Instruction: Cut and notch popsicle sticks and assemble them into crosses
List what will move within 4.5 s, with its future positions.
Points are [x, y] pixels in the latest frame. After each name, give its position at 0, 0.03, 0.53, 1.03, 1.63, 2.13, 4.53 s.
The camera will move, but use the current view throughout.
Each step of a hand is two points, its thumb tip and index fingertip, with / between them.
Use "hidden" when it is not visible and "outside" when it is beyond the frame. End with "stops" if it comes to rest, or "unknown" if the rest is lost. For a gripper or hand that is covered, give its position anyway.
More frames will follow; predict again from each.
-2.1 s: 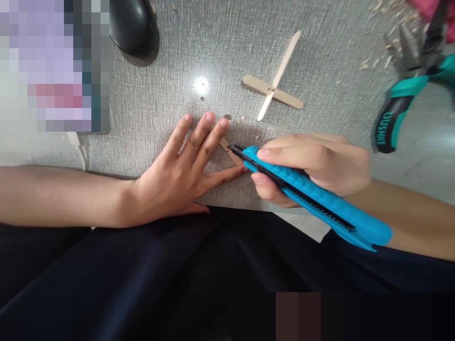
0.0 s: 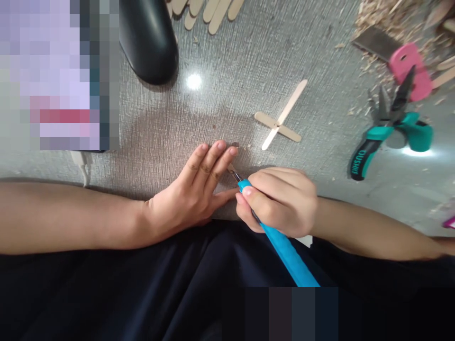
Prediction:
blue utility knife: [276, 237] [275, 235] [281, 230] [303, 230] [300, 230] [289, 230] [299, 234]
left hand: [224, 201]/[250, 168] [224, 201]/[250, 168] [221, 200]/[260, 172] [210, 210]/[258, 177] [209, 209]/[257, 177] [213, 210]/[259, 177] [209, 208]/[261, 180]
right hand: [242, 192]/[242, 205] [242, 192]/[241, 205] [246, 204]/[246, 202] [245, 190]/[244, 185] [249, 191]/[247, 191] [228, 201]/[235, 187] [229, 200]/[235, 185]

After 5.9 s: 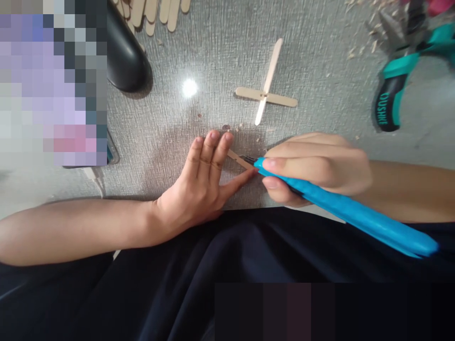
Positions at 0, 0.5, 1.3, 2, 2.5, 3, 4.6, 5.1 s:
blue utility knife: [338, 206] [328, 207] [347, 209] [332, 202] [307, 206] hidden [323, 218] [318, 208]
left hand: [229, 193]/[275, 158] [230, 206]/[270, 160] [225, 202]/[271, 162] [225, 206]/[270, 161] [227, 198]/[270, 159] [221, 205]/[269, 161] [226, 193]/[261, 159] [220, 202]/[262, 160]
right hand: [256, 174]/[257, 171] [257, 175]/[254, 175] [264, 182]/[262, 181] [255, 169]/[253, 173] [251, 174]/[255, 181] unknown

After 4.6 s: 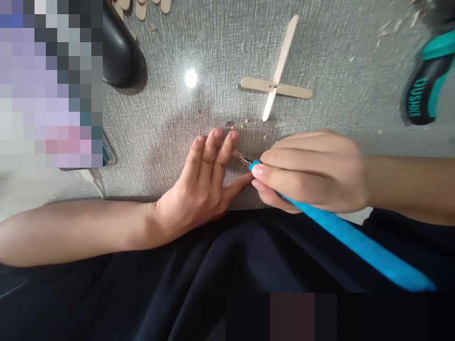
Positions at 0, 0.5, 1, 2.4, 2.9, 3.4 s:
blue utility knife: [337, 225] [330, 213] hidden [346, 230] [323, 216] [367, 221]
left hand: [229, 193]/[267, 158] [223, 201]/[268, 159] [223, 205]/[271, 160] [229, 198]/[269, 156] [222, 202]/[264, 161] [223, 203]/[267, 163]

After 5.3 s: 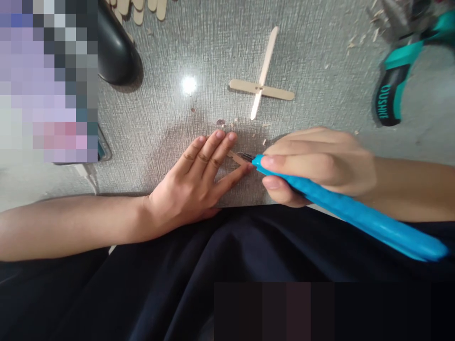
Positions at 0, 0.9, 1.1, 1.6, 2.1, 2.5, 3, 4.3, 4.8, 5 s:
blue utility knife: hidden [334, 201] [332, 201] [329, 213] [337, 204] [338, 197] [328, 203] hidden [326, 195] [317, 185]
notched wooden popsicle stick: [232, 154] [232, 155] [232, 155] [232, 156] [232, 154] [231, 155] [232, 155] [228, 151] [221, 146] [226, 146]
left hand: [218, 202]/[255, 157] [219, 201]/[255, 157] [220, 201]/[254, 156] [223, 199]/[252, 156] [219, 202]/[255, 155] [219, 201]/[253, 156] [220, 200]/[250, 157] [224, 194]/[227, 152] [218, 194]/[224, 163] [230, 203]/[222, 173]

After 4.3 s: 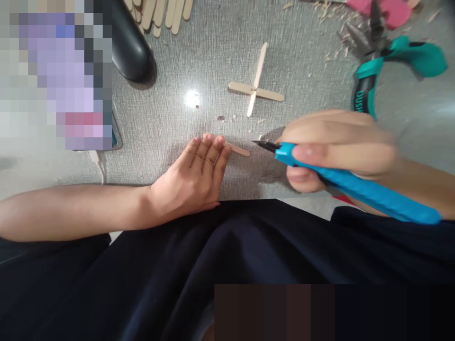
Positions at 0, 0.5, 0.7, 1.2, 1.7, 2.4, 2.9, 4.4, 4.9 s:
blue utility knife: hidden [313, 177] [305, 169] [309, 169] [310, 168] [308, 168] [308, 174] [306, 173] [301, 185]
left hand: [224, 188]/[228, 147] [218, 187]/[224, 157] [229, 193]/[223, 166] [233, 179]/[225, 156] [234, 181]/[227, 158] [234, 179]/[227, 156] [236, 180]/[228, 157] [233, 178]/[227, 162] [238, 189]/[224, 165]

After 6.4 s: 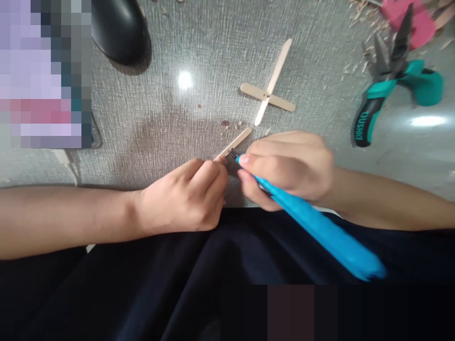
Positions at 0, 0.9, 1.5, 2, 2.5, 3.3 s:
blue utility knife: [307, 215] [295, 208] [297, 208] [306, 213] outside hidden
left hand: [225, 187]/[211, 188] [224, 186]/[211, 186] [226, 189]/[208, 189] [224, 188]/[204, 194] [225, 189]/[203, 179] [301, 176]/[316, 176]
right hand: [238, 170]/[246, 184] [240, 177]/[242, 178] [241, 177]/[244, 181] [237, 170]/[253, 186] [258, 140]/[270, 114] unknown

